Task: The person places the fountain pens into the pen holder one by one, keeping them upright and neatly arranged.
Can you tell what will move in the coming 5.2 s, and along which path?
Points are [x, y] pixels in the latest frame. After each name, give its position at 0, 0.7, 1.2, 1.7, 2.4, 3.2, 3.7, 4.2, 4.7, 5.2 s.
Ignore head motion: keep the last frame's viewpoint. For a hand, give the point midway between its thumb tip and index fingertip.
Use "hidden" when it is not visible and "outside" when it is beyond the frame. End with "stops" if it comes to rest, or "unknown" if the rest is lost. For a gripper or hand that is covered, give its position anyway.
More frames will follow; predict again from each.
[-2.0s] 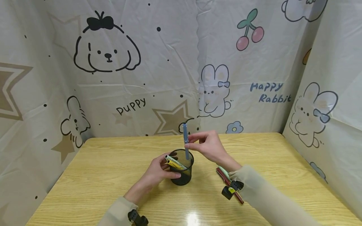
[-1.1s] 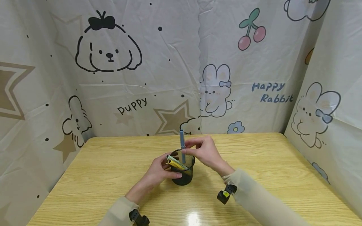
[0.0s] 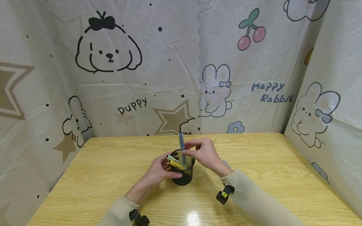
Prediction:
blue fountain pen: [183, 148] [181, 151] [180, 152] [179, 159] stops
blue fountain pen: [227, 164] [227, 164] [227, 164] [227, 164] [227, 164] [227, 164] [227, 164] [227, 164] [227, 164] [236, 176]
right hand: [182, 149] [180, 150] [180, 151] [187, 150] [214, 157] [232, 165] [235, 170] [234, 173] stops

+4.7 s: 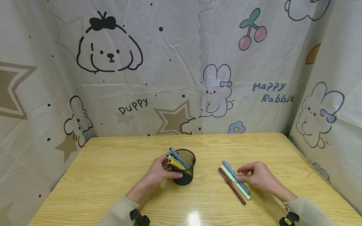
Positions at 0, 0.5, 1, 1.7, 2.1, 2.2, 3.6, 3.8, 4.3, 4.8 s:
right hand: [234, 174] [234, 174] [237, 174] [235, 175] [237, 177] [238, 177] stops

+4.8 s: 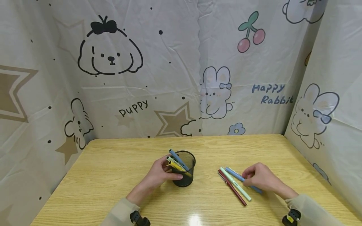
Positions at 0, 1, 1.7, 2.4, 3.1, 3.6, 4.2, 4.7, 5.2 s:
blue fountain pen: [244, 180] [244, 179] [235, 172] [225, 166] [214, 159] [207, 152] [194, 147] [188, 150] [187, 154]
right hand: [240, 180] [241, 176] [233, 170] [222, 163] [212, 159] [205, 153] [193, 148] [187, 150] [186, 154]

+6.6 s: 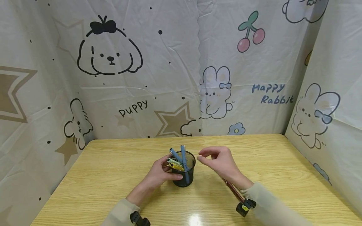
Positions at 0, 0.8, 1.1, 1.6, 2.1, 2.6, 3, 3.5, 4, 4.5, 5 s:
right hand: [197, 155] [223, 165] [228, 168] [232, 176] [233, 181] [233, 182] [237, 182] stops

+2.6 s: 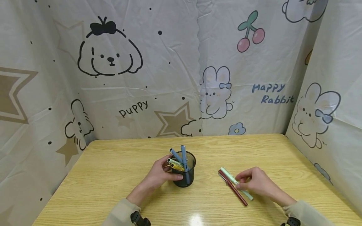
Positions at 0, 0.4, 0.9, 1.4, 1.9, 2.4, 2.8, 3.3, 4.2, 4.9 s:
mint green fountain pen: [237, 184] [240, 183] [241, 183] [242, 183] [242, 182] [242, 184] [242, 184] [242, 180] [232, 174] [220, 166]
right hand: [233, 182] [237, 182] [237, 182] [238, 182] [237, 182] [237, 183] [237, 183] [237, 179] [228, 172] [217, 166]

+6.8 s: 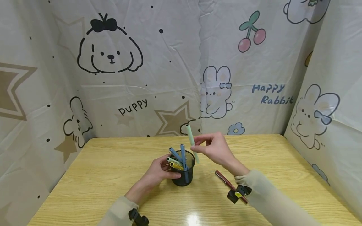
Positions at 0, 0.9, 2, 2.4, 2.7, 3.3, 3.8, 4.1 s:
mint green fountain pen: [193, 144] [186, 149] [184, 157] [184, 158] [184, 158] [183, 164] stops
right hand: [191, 144] [184, 150] [182, 157] [182, 158] [182, 158] [192, 156] [212, 163] [221, 169]

